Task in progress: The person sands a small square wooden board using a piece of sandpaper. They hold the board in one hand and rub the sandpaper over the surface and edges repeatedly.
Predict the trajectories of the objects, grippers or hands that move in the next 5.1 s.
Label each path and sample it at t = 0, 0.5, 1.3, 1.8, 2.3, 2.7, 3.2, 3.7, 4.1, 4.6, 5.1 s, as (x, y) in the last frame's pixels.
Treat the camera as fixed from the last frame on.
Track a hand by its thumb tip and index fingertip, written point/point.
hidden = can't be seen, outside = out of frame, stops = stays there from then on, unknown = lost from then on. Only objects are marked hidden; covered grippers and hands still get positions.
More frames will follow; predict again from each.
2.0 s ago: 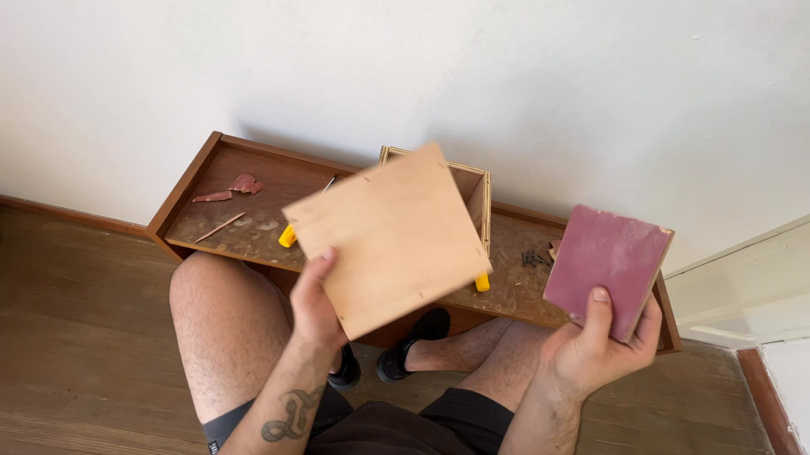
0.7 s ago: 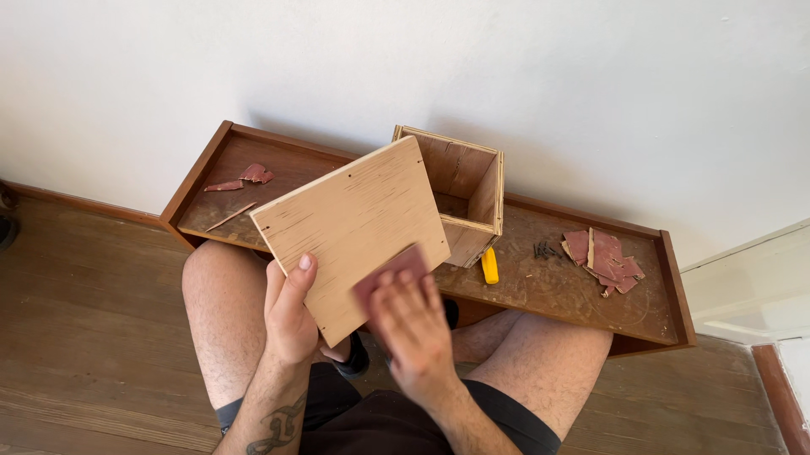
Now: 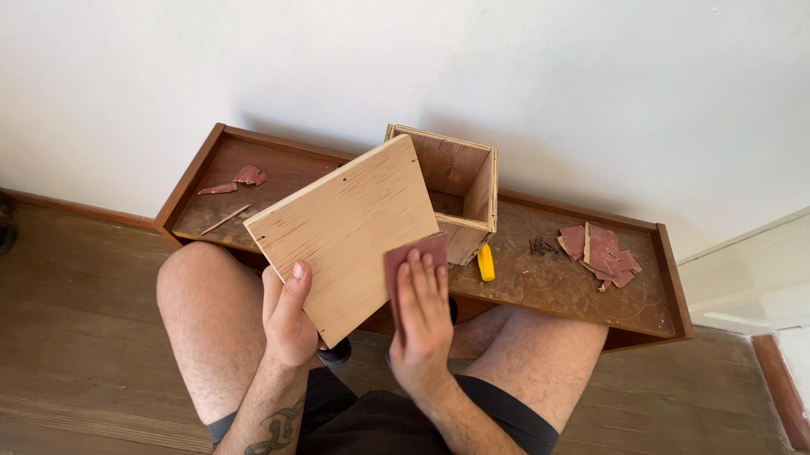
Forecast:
square plywood board: (351, 236) (363, 233) (400, 258) (406, 261) (405, 261) (408, 266) (414, 271) (417, 280) (406, 303) (407, 316) (412, 328)
maroon sandpaper sheet: (416, 278) (404, 284) (426, 323) (465, 283) (426, 322) (428, 315) (462, 284) (421, 310) (443, 284) (427, 303) (414, 318)
left hand: (302, 265)/(309, 231) (293, 256)/(318, 220) (347, 282)/(375, 255) (332, 280)/(369, 249) (319, 288)/(363, 249) (322, 295)/(366, 252) (327, 286)/(372, 252) (327, 292)/(379, 255) (347, 318)/(384, 283) (344, 325)/(382, 292) (351, 326)/(386, 299)
right hand: (403, 297)/(409, 268) (404, 327)/(389, 283) (416, 356)/(397, 328) (462, 315)/(434, 290) (418, 354)/(388, 334) (437, 346)/(396, 321) (453, 318)/(427, 289) (418, 348)/(393, 324) (441, 319)/(413, 290) (435, 336)/(398, 293) (420, 351)/(385, 308)

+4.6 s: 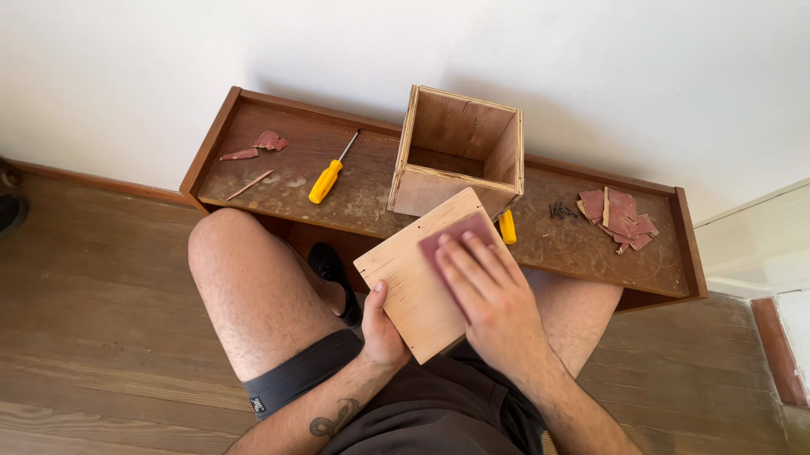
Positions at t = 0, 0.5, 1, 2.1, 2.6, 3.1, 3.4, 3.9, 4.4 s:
square plywood board: (440, 274) (445, 286) (447, 285) (395, 288) (392, 279) (411, 309) (409, 313) (430, 309) (429, 296)
maroon sandpaper sheet: (466, 260) (454, 274) (466, 262) (418, 245) (422, 246) (431, 284) (428, 292) (464, 274) (454, 265)
left hand: (382, 283)/(414, 252) (388, 283)/(418, 259) (389, 270)/(421, 253) (346, 275)/(378, 264) (341, 262)/(375, 255) (364, 278)/(397, 277) (361, 286)/(395, 279) (398, 288)/(396, 280) (394, 277)/(395, 276)
right hand: (473, 291)/(439, 250) (459, 305)/(426, 264) (478, 300)/(440, 248) (422, 273)/(395, 227) (423, 277)/(401, 225) (425, 305)/(410, 259) (406, 334)/(402, 266) (455, 297)/(440, 249) (443, 279)/(434, 241)

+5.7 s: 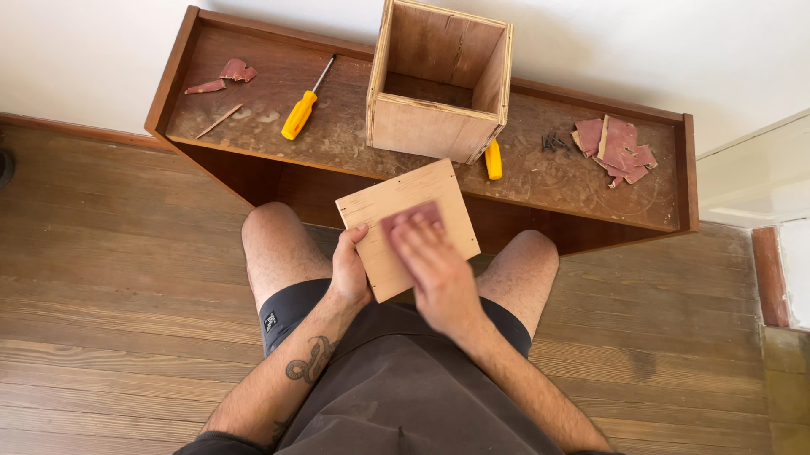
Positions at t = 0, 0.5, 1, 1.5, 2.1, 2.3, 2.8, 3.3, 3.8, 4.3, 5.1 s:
square plywood board: (409, 230) (404, 223) (406, 220) (395, 219) (384, 220) (383, 223) (384, 218) (381, 217) (382, 214) (380, 222) (380, 227)
maroon sandpaper sheet: (419, 236) (419, 250) (424, 266) (425, 270) (446, 246) (445, 247) (449, 240) (443, 225) (404, 259) (458, 217) (452, 226)
left hand: (366, 219)/(382, 215) (360, 212)/(374, 205) (359, 210)/(372, 200) (347, 211)/(360, 201) (335, 223)/(352, 213) (333, 224)/(351, 214) (356, 227)/(359, 222) (349, 221)/(354, 223) (347, 220)/(355, 222) (347, 227)/(355, 229) (349, 231)/(353, 233)
right hand: (414, 263)/(392, 233) (410, 275)/(392, 249) (411, 289)/(395, 263) (417, 292)/(395, 268) (436, 266)/(427, 235) (434, 270)/(424, 240) (440, 261)/(433, 230) (430, 251)/(426, 221) (409, 322)/(379, 279) (449, 237)/(449, 204) (443, 245)/(444, 214)

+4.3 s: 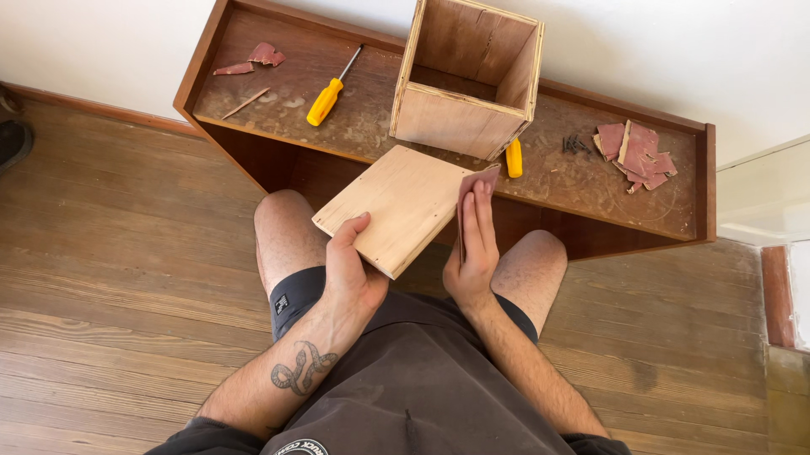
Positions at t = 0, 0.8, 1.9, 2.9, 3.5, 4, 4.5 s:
square plywood board: (396, 210) (396, 214) (391, 215) (421, 226) (422, 205) (420, 216) (415, 223)
maroon sandpaper sheet: (476, 207) (469, 216) (468, 218) (448, 202) (434, 212) (471, 191) (479, 200)
left hand: (365, 212)/(370, 216) (367, 216)/(368, 220) (364, 217)/(357, 213) (409, 252)/(424, 212) (380, 249)/(418, 200) (382, 255)/(419, 210) (379, 260)/(422, 216)
right hand: (465, 227)/(467, 194) (458, 234)/(462, 203) (455, 243)/(456, 215) (449, 235)/(434, 199) (441, 253)/(417, 220) (469, 219)/(464, 186) (475, 226)/(472, 191)

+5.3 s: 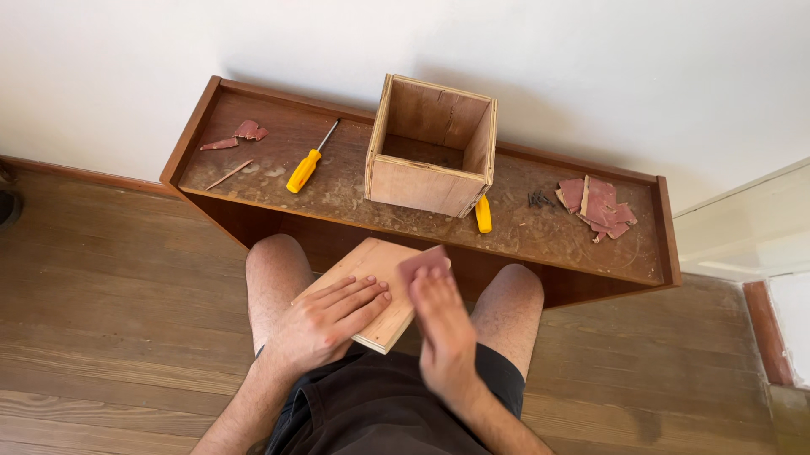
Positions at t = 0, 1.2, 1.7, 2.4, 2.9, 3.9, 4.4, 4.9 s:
square plywood board: (372, 292) (395, 276) (369, 258) (368, 270) (386, 301) (391, 308) (388, 306) (384, 295)
maroon sandpaper sheet: (429, 283) (434, 274) (384, 328) (435, 282) (447, 255) (457, 255) (448, 280) (437, 287)
left hand: (355, 314)/(388, 296) (355, 304)/(377, 278) (328, 271)/(336, 257) (319, 273)/(325, 255) (349, 293)/(352, 252) (363, 304)/(376, 272) (361, 301)/(370, 273) (360, 292)/(374, 264)
right hand: (428, 312)/(419, 282) (434, 312)/(423, 281) (386, 353)/(356, 335) (435, 314)/(418, 286) (467, 292)/(448, 261) (474, 305)/(463, 267) (464, 331)/(454, 301) (462, 337)/(441, 315)

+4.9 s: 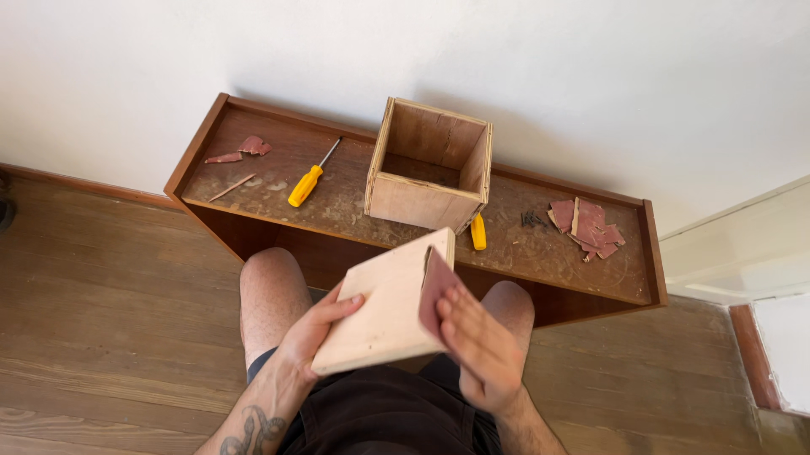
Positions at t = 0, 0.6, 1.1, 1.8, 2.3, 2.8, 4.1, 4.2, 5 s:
square plywood board: (386, 306) (392, 320) (382, 290) (403, 279) (391, 294) (383, 296) (421, 198) (422, 176) (434, 175)
maroon sandpaper sheet: (440, 297) (456, 257) (487, 254) (408, 300) (451, 269) (491, 283) (523, 277) (516, 280) (499, 289)
left hand: (363, 302)/(376, 275) (367, 309)/(375, 264) (365, 302)/(327, 214) (357, 306)/(379, 293) (354, 312)/(401, 294) (370, 322)/(392, 316) (373, 207)/(345, 155) (381, 180)/(367, 136) (391, 157)/(364, 123)
right hand: (464, 347)/(445, 325) (475, 300)/(458, 273) (499, 282)/(484, 253) (408, 336)/(391, 311) (456, 310)/(447, 271) (496, 302)/(503, 268) (550, 282)/(541, 264) (543, 285)/(534, 269) (525, 288)/(517, 277)

